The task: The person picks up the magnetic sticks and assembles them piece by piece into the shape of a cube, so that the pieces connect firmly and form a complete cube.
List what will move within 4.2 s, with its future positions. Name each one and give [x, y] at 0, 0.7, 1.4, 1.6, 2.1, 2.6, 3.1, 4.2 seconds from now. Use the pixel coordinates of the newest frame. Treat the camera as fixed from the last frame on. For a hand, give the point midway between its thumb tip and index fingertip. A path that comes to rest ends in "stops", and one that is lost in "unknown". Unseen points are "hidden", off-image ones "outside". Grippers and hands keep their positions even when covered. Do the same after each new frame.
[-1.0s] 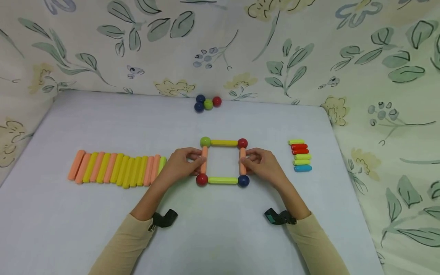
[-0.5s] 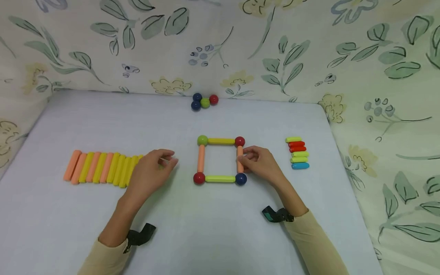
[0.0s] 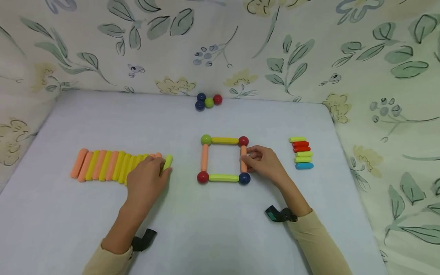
light green long magnetic stick: [167, 164] [191, 142] [205, 129] stops
peach long magnetic stick: [157, 157] [157, 157] [157, 157] [157, 157] [157, 157] [156, 159] [155, 162] [176, 159]
left hand: [166, 171] [191, 144] [205, 130] [206, 130] [206, 132] [186, 138] [161, 166] [176, 162]

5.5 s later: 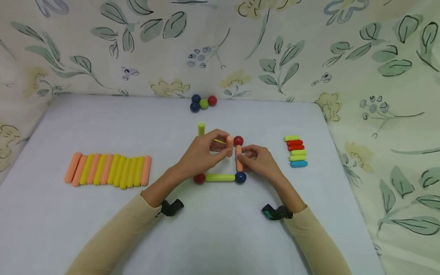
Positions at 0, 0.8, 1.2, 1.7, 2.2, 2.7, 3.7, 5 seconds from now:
peach long magnetic stick: [230, 145] [241, 132] stops
peach long magnetic stick: [146, 171] [146, 171] [146, 171] [146, 171] [146, 171] [147, 169] [150, 165] [183, 161]
left hand: [230, 146] [241, 132] [242, 131] [240, 132] [221, 154] [175, 155] [149, 167] [187, 162]

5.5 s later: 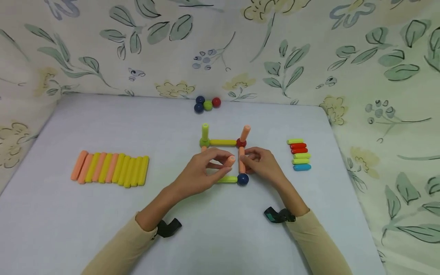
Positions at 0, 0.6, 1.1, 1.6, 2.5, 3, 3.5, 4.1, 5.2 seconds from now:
peach long magnetic stick: [229, 162] [248, 169] stops
yellow long magnetic stick: [143, 170] [143, 170] [143, 170] [143, 170] [143, 170] [144, 167] [145, 164] [147, 163] [156, 166]
left hand: [231, 166] [251, 169] [251, 172] [251, 170] [201, 167] [164, 161] [147, 160] [147, 164] [155, 166]

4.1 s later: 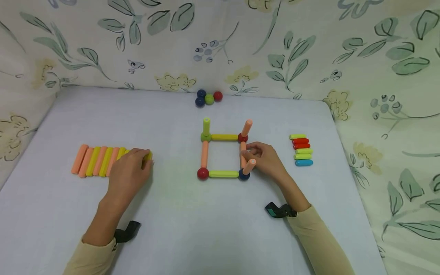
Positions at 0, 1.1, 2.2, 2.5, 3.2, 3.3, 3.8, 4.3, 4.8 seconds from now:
yellow long magnetic stick: [148, 158] [157, 161] [197, 154] [203, 164] stops
left hand: [148, 159] [156, 161] [198, 156] [204, 166] [205, 169] [205, 169] [205, 172] [201, 173] [194, 165]

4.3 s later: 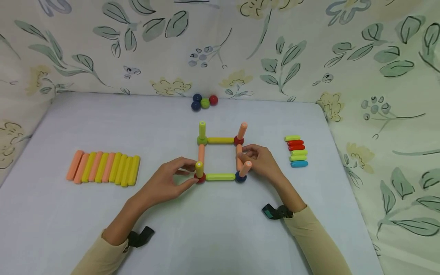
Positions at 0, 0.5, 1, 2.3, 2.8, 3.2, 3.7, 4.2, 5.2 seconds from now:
dark blue magnetic ball: [196, 106] [196, 106] [196, 106] [195, 107] [185, 112] [194, 115] [199, 119] stops
left hand: [197, 176] [191, 168] [186, 148] [197, 108] [189, 111] [196, 115] [201, 121] stops

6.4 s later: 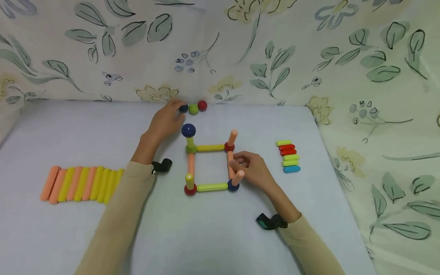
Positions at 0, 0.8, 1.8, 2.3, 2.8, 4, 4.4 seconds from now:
dark blue magnetic ball: [184, 108] [154, 121] [189, 174] stops
left hand: [184, 110] [158, 119] [191, 180] [190, 177] [163, 142] [190, 111] [187, 108]

